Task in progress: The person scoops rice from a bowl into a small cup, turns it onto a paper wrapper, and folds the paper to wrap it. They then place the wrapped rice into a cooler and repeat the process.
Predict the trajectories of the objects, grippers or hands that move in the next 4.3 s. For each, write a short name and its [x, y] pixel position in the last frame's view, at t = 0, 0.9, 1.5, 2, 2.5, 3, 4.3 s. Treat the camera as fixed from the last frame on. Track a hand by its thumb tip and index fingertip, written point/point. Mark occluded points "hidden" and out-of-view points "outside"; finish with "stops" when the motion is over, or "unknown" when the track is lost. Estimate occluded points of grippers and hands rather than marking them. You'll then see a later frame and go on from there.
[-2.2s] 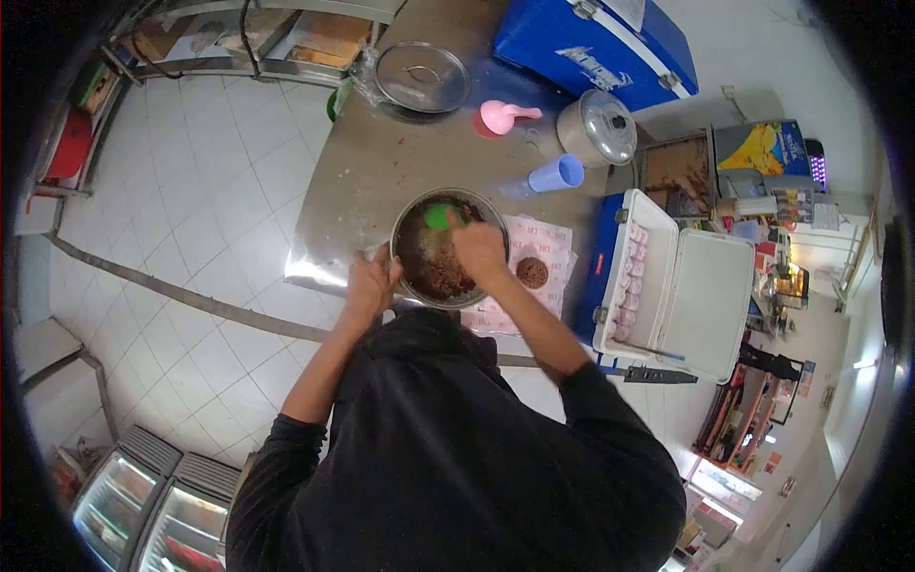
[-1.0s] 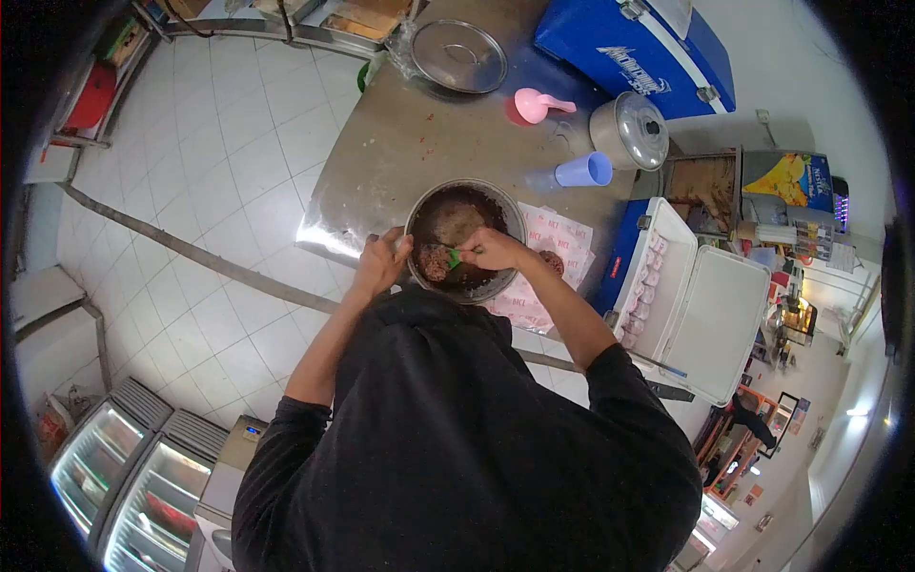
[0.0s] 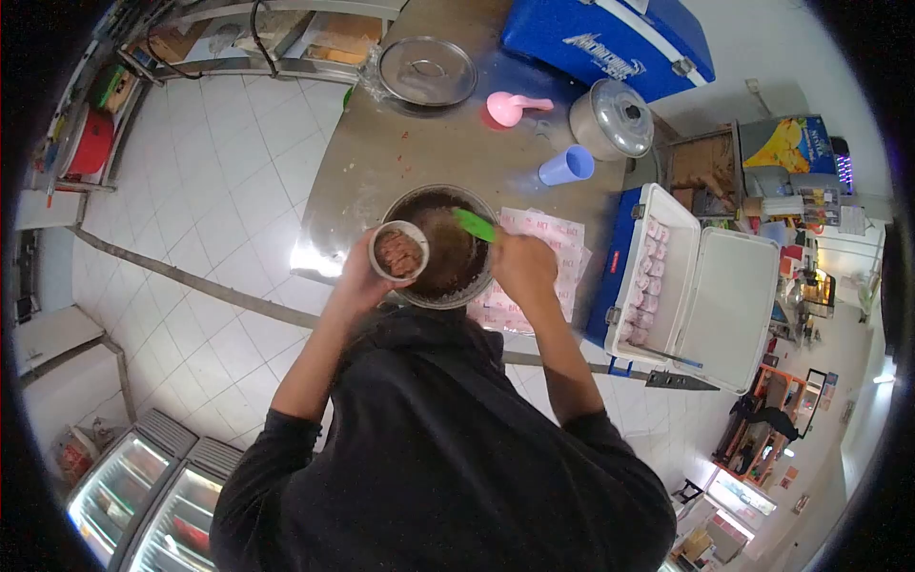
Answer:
green rice scoop: [476, 225] [462, 230] [475, 224] [416, 223] [446, 280] [420, 232] [459, 228]
small white cup: [399, 252] [393, 249] [420, 231] [363, 261] [370, 264] [406, 239] [437, 240]
round mound of brown rice: [399, 253] [399, 251] [421, 234] [363, 263] [372, 265] [410, 243] [441, 245]
left hand: [380, 229]/[402, 231] [366, 231]/[389, 227] [400, 214]/[423, 211] [341, 241]/[364, 235] [349, 244]/[371, 240] [381, 223]/[402, 220] [424, 216]/[441, 214]
right hand: [501, 246]/[502, 243] [482, 243]/[475, 237] [499, 252]/[504, 244] [440, 235]/[442, 237] [467, 266]/[463, 266] [459, 255]/[452, 238] [480, 250]/[480, 259]

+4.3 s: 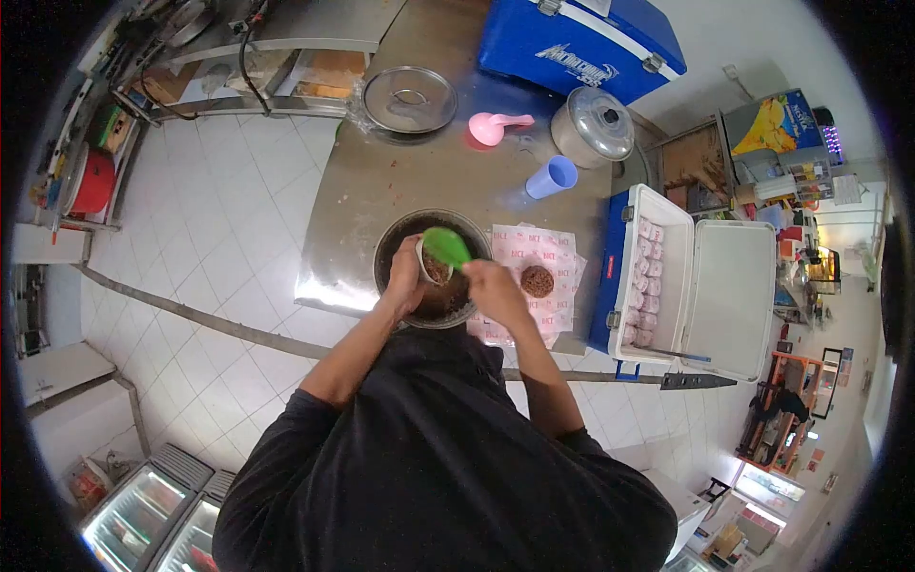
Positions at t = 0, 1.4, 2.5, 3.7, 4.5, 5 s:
green rice scoop: [448, 247] [442, 266] [487, 263] stops
small white cup: [432, 262] [429, 243] [427, 272] [598, 218] stops
round mound of brown rice: [436, 266] hidden [428, 272] [601, 219] stops
left hand: [415, 239]/[431, 236] [412, 226]/[426, 228] [411, 252]/[438, 247] [526, 320]/[526, 304] [538, 328]/[540, 306] [515, 324]/[522, 317]
right hand: [469, 266]/[470, 274] [453, 287]/[440, 297] [434, 315]/[481, 247] [557, 318]/[559, 309] [560, 306]/[557, 304] [574, 313]/[569, 304]

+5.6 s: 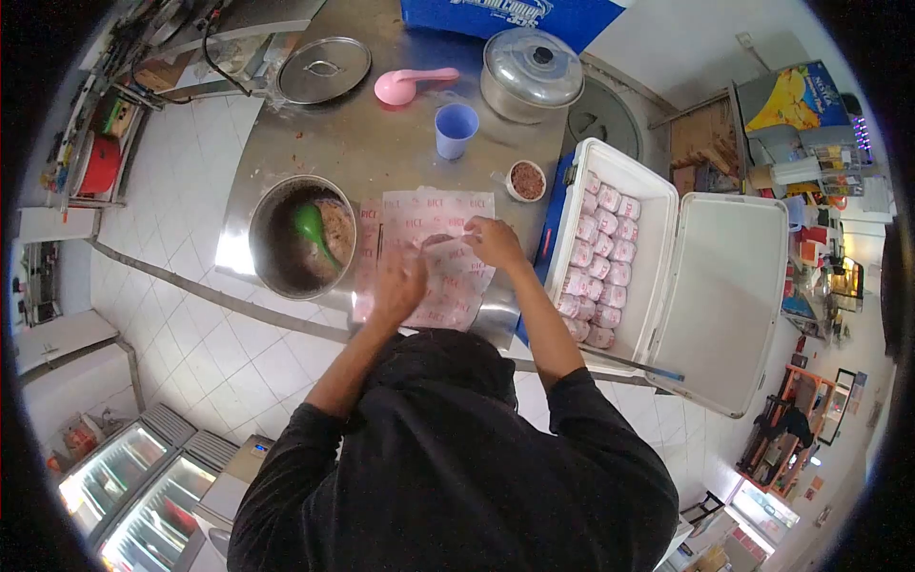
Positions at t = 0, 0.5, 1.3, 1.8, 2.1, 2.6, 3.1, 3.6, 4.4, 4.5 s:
pink printed paper wrapper: [436, 242] [437, 246] [440, 253] [444, 259] [440, 256] [443, 244] [436, 256] [429, 246] [544, 294] [574, 293]
left hand: [415, 267]/[419, 249] [444, 294]/[448, 266] [430, 285]/[433, 273] [437, 279]/[438, 261] [411, 276]/[417, 260] [422, 232]/[428, 213] [424, 269]/[419, 238] [425, 273]/[421, 252] [546, 277]/[547, 284] [583, 277]/[580, 282]
right hand: [464, 241]/[470, 232] [465, 221]/[468, 214] [462, 278]/[459, 267] [458, 283]/[458, 267] [465, 287]/[465, 276] [472, 235]/[473, 225] [444, 276]/[459, 245] [411, 250]/[440, 222] [552, 315]/[576, 289] [584, 312]/[600, 289]

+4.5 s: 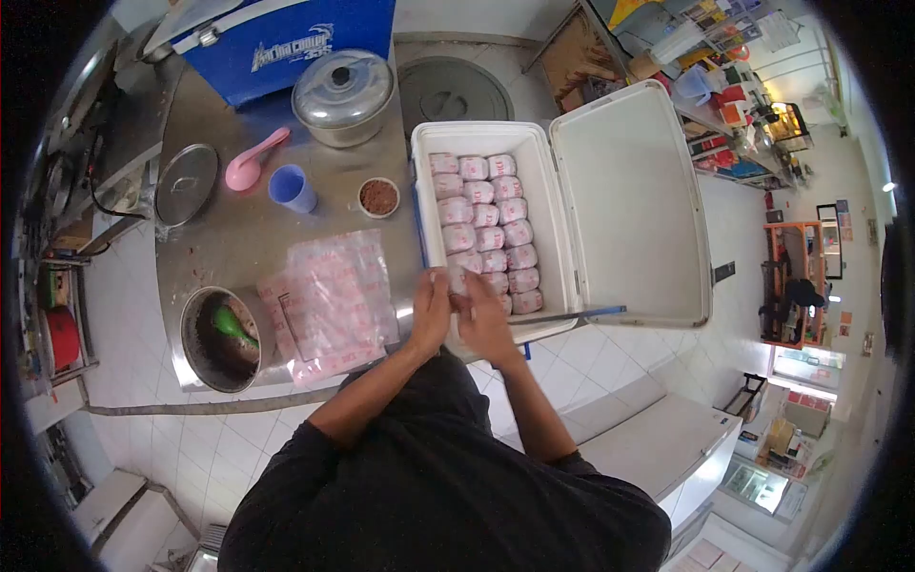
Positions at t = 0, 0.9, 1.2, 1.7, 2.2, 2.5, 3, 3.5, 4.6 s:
small white cup: [379, 197] [379, 197] [379, 197] [374, 215] [333, 297] [335, 291] [327, 290] hidden [231, 356]
pink printed paper wrapper: [457, 282] [452, 218] [465, 232] stops
round mound of brown rice: [379, 197] [379, 197] [379, 197] [373, 215] hidden hidden hidden [333, 293] [333, 293]
left hand: [441, 270]/[449, 273] [490, 242]/[469, 211] [463, 315]/[454, 281] [330, 318]/[333, 307] [339, 298]/[320, 281] [351, 306]/[339, 281] [343, 299]/[324, 277] [241, 341]/[222, 331] [323, 361]/[325, 349]
right hand: [460, 301]/[466, 272] [451, 182]/[447, 169] [390, 202]/[404, 187] [350, 228]/[406, 198] [367, 359]/[411, 311] [399, 382]/[440, 347] [396, 370]/[430, 334] [362, 336]/[361, 320] [368, 342]/[366, 332]

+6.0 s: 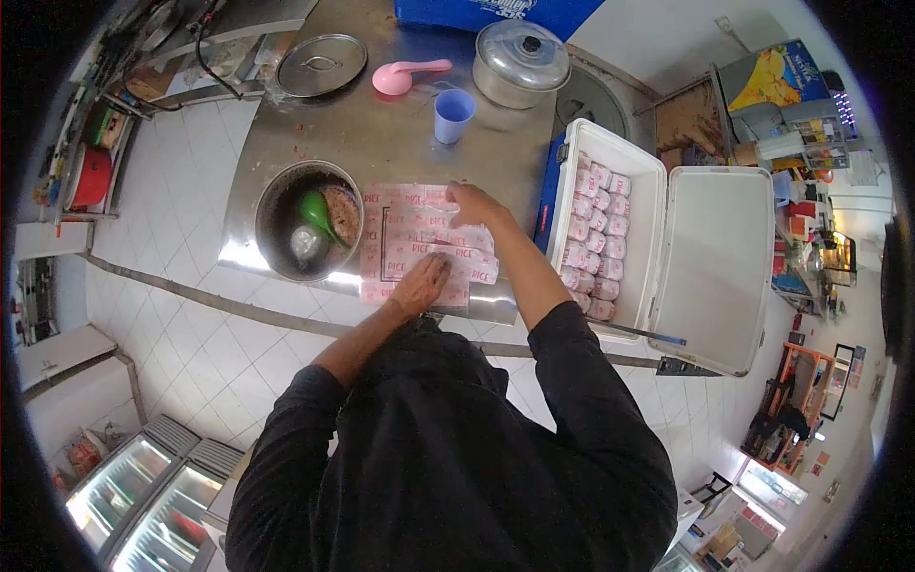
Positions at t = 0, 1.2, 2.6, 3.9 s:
pink printed paper wrapper: [446, 247] [445, 248] [435, 263] [435, 257]
left hand: [439, 283]/[446, 265] [439, 282]/[446, 265] [408, 281]/[418, 261] [429, 281]/[430, 259]
right hand: [452, 224]/[451, 203] [451, 214]/[447, 202] [455, 294]/[456, 280] [421, 268]/[452, 247]

